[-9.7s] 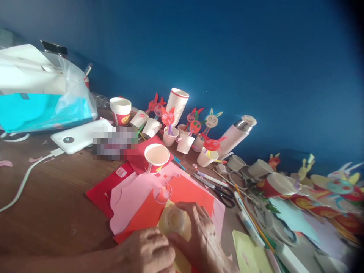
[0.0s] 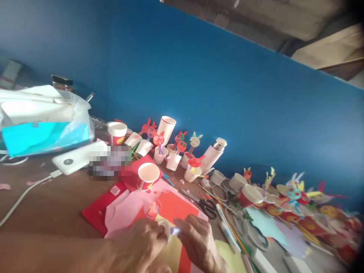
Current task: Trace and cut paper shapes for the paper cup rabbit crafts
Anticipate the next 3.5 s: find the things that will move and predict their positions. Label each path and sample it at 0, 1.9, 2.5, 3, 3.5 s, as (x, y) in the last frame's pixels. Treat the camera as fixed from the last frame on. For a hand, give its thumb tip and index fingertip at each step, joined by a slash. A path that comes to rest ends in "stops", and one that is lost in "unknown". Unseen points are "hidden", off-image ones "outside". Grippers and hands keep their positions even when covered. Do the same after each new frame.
white marker with purple tip: (179, 231) (210, 217) (184, 228) (187, 225) (188, 218)
purple marker cap: (172, 231) (171, 219) stops
clear tape roll: (164, 229) (166, 232) (167, 233) (170, 240) (169, 238)
right hand: (180, 233)/(174, 224) (198, 207)/(193, 209) (181, 224)/(178, 219) (180, 222)/(180, 216) (187, 212)/(185, 203)

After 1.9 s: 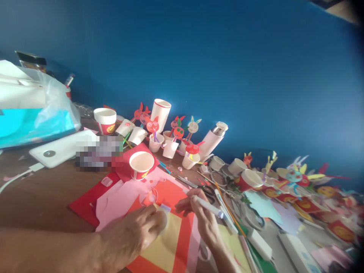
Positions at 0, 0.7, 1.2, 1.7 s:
white marker with purple tip: (207, 206) (180, 216) (183, 213) (185, 205)
clear tape roll: (161, 221) (162, 222) (166, 228) (164, 227)
left hand: (149, 233)/(165, 224) (152, 238)/(164, 230) (160, 244)/(167, 235) (156, 259)/(168, 239)
right hand: (194, 196)/(189, 198) (177, 212)/(173, 208) (177, 210)/(176, 204) (184, 200)/(182, 191)

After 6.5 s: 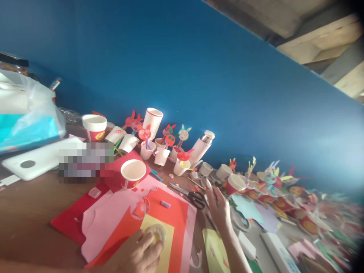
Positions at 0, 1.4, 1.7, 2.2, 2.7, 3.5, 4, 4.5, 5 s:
white marker with purple tip: (209, 186) (177, 199) (206, 194) (234, 199) (198, 201) (174, 202) (180, 209) (170, 220) (172, 208)
purple marker cap: (166, 204) (166, 204) (166, 204) (166, 204) (166, 204) (166, 204) (169, 207) (158, 214) (155, 204)
right hand: (209, 190)/(206, 189) (178, 199)/(177, 203) (205, 198)/(205, 202) (230, 198)/(227, 200) (197, 203)/(196, 200) (170, 203)/(169, 206) (169, 208)/(169, 213) (160, 220)/(160, 219) (170, 212)/(164, 208)

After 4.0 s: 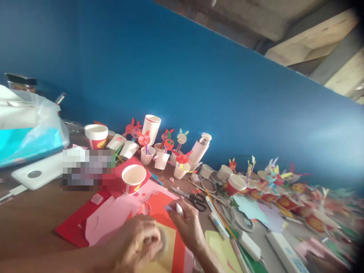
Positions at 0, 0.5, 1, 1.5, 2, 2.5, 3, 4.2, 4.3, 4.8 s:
white marker with purple tip: (179, 209) (169, 220) (170, 208) (172, 200) (171, 200) (168, 203) (169, 204) (184, 183) stops
purple marker cap: (169, 209) (158, 216) (154, 206) (159, 193) (160, 191) (160, 194) (160, 195) (174, 179) stops
left hand: (161, 243)/(155, 252) (164, 217)/(158, 220) (158, 204)/(156, 208) (160, 190)/(158, 192) (160, 187)/(157, 190) (163, 194)/(159, 196) (165, 196)/(161, 199) (168, 215)/(166, 222) (167, 218)/(166, 223) (162, 220)/(165, 223)
right hand: (169, 209)/(169, 214) (161, 222)/(161, 221) (170, 213)/(164, 210) (176, 209)/(172, 206) (177, 211)/(173, 206) (175, 213)/(171, 209) (175, 213)/(172, 208) (207, 204)/(204, 202) (221, 220)/(219, 221) (242, 241)/(244, 253)

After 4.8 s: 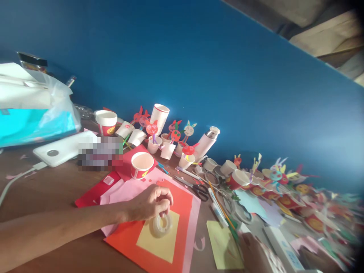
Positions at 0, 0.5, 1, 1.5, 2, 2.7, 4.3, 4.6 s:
white marker with pink cap: hidden (170, 188) (167, 190) (168, 195) (175, 187) hidden (163, 192) (162, 192)
left hand: (169, 203)/(171, 206) (170, 187)/(168, 192) (168, 192)/(167, 193) (169, 192)/(165, 197) (168, 191)/(165, 193) (171, 249)/(174, 248) (168, 252)/(169, 246) (169, 251)/(169, 246)
right hand: (241, 230)/(241, 240) (170, 192)/(166, 189) (172, 195)/(168, 194) (170, 196)/(171, 201) (171, 196)/(171, 188) unknown

